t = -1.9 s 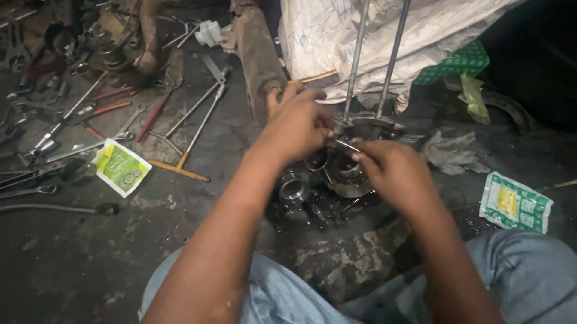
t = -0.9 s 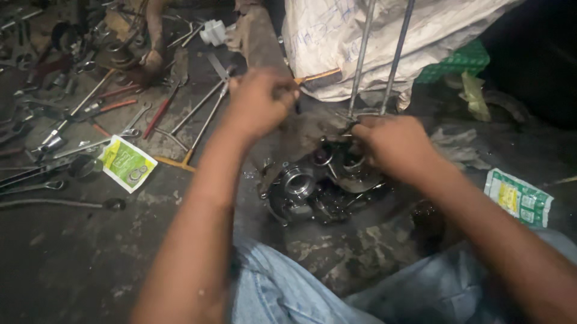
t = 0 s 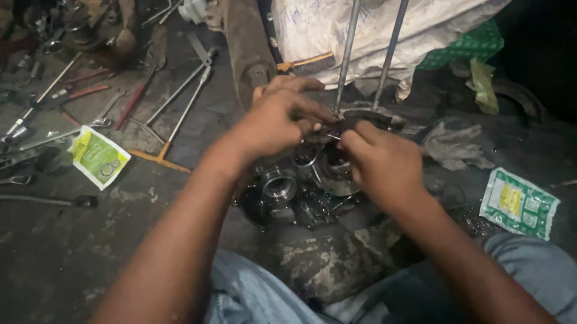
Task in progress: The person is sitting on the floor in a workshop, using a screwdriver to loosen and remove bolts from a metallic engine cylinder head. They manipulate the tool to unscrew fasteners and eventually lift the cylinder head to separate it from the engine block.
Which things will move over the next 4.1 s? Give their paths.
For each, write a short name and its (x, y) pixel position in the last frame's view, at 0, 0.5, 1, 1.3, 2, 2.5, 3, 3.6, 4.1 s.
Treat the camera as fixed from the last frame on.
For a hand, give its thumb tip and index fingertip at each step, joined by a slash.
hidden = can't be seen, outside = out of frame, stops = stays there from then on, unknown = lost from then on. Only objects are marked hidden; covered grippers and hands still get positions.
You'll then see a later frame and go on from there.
small green-handled screwdriver: (341, 140) (343, 144) (346, 148) (334, 150) (334, 145) (332, 142) (333, 143) (328, 143) (296, 187)
left hand: (313, 132)/(333, 120) (309, 130)/(332, 118) (302, 131)/(325, 120) (283, 123)/(294, 109) (271, 110)/(265, 91) (290, 140)/(293, 107) stops
right hand: (352, 154)/(353, 146) (342, 152)/(348, 146) (344, 152)/(353, 142) (332, 153)/(342, 149) (327, 146)/(329, 135) (327, 146)/(334, 135) (329, 147)/(339, 139) (325, 147)/(337, 146) (290, 187)/(294, 184)

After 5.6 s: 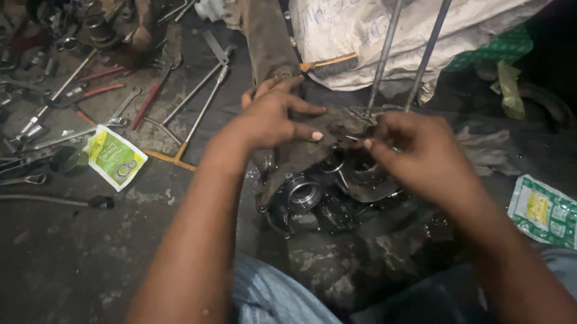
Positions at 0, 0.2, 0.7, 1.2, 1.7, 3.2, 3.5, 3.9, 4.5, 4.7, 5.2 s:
small green-handled screwdriver: (370, 142) (360, 148) (371, 149) (359, 149) (373, 148) (362, 154) (350, 148) (363, 152) (360, 148) (361, 149) (361, 142)
right hand: (367, 148)/(377, 148) (355, 152)/(363, 146) (368, 158)/(379, 149) (359, 158)/(367, 145) (372, 162)/(380, 146) (362, 163)/(367, 147) (352, 158)/(355, 143) (358, 158)/(360, 150) (355, 156)/(358, 149) (358, 156)/(360, 142) (358, 150)/(360, 135)

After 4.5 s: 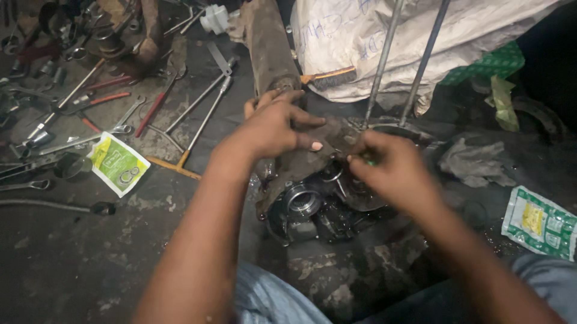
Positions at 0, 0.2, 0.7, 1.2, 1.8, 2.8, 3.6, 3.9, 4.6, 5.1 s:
small green-handled screwdriver: (357, 157) (359, 159) (358, 152) (343, 171) hidden (326, 179) (322, 187) (316, 191) hidden hidden
right hand: (352, 166)/(355, 159) (355, 165)/(358, 152) (356, 160)/(357, 145) (344, 180)/(348, 166) (325, 176)/(323, 159) (333, 182)/(325, 167) (322, 193)/(324, 180) (320, 200)/(322, 190) (308, 179)/(312, 169) (297, 189)/(302, 181)

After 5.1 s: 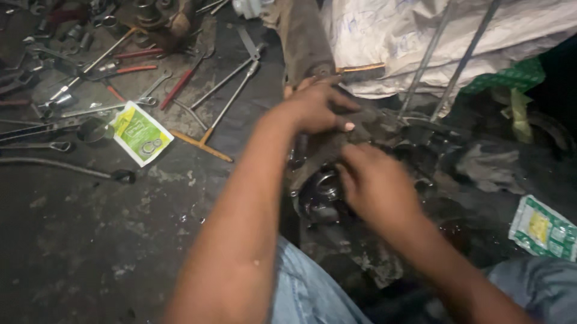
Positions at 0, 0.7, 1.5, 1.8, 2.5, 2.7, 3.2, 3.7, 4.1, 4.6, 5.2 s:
small green-handled screwdriver: hidden (344, 152) hidden hidden hidden hidden (366, 162) (367, 160) (372, 157) (373, 164) (371, 157)
right hand: (336, 166)/(342, 159) (346, 158)/(352, 151) (360, 171)/(362, 160) (338, 163)/(340, 152) (372, 158)/(369, 143) (365, 155)/(361, 139) (371, 171)/(377, 155) (368, 164)/(376, 152) (376, 164)/(380, 152) (374, 170)/(382, 156) (370, 164)/(378, 153)

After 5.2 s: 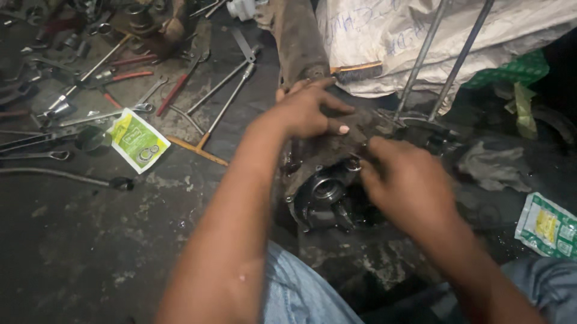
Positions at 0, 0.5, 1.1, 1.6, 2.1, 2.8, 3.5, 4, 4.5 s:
small green-handled screwdriver: (363, 158) (364, 155) (372, 159) (369, 144) (360, 156) (374, 157) (391, 148) (386, 137) (428, 124)
right hand: (363, 165)/(370, 154) (365, 164)/(370, 152) (371, 167)/(379, 152) (376, 158)/(370, 148) (354, 157)/(365, 148) (373, 164)/(383, 155) (397, 157)/(395, 141) (381, 145)/(379, 134) (431, 130)/(438, 122)

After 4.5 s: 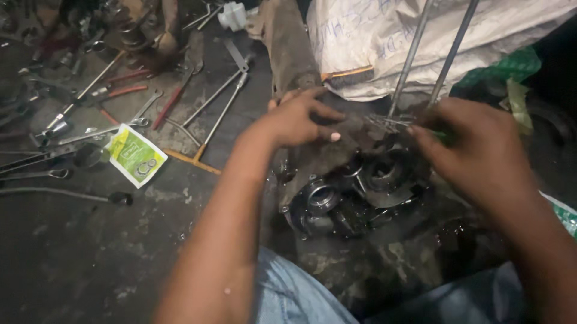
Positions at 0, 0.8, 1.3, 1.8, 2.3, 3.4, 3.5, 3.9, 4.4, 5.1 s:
small green-handled screwdriver: (415, 127) (434, 127) (409, 155) (395, 157) (402, 156) (382, 151) (386, 150) (402, 155) (387, 153) (389, 152)
left hand: (336, 141)/(341, 118) (355, 140)/(375, 131) (341, 128)/(366, 124) (339, 105)/(340, 85) (336, 104)/(338, 90) (340, 125)/(343, 112) (340, 121)/(335, 125) (352, 110)/(334, 121) (353, 112)/(327, 125) (347, 115)/(323, 123)
right hand: (417, 133)/(425, 124) (438, 137)/(439, 122) (409, 163)/(411, 152) (388, 163)/(396, 144) (402, 158)/(411, 143) (384, 160)/(389, 151) (390, 156)/(399, 147) (399, 164)/(407, 150) (383, 157)/(390, 134) (385, 156)/(391, 152)

